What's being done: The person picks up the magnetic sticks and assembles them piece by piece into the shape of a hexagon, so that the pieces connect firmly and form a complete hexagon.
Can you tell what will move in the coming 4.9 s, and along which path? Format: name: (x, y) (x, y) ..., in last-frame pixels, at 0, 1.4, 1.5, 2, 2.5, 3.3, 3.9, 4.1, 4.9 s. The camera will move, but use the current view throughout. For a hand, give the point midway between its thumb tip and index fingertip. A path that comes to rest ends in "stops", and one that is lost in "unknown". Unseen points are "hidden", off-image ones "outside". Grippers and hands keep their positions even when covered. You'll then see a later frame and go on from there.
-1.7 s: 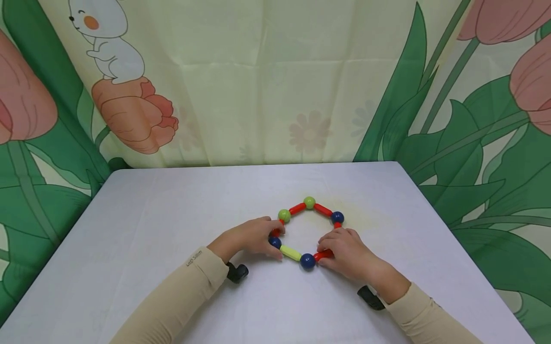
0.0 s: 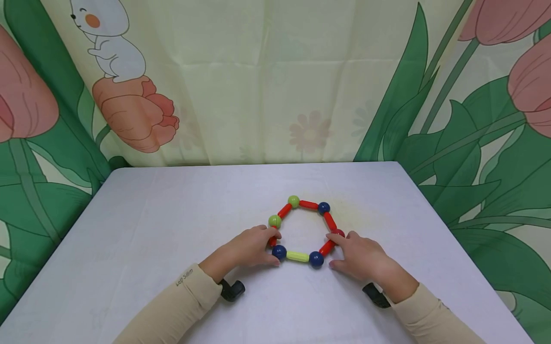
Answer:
left hand: (283, 254) (283, 246) (284, 246) (287, 249) (288, 247) (283, 231) (278, 236) (276, 239) unknown
right hand: (332, 256) (328, 254) (328, 254) (329, 254) (329, 254) (328, 248) (325, 246) (325, 244) unknown

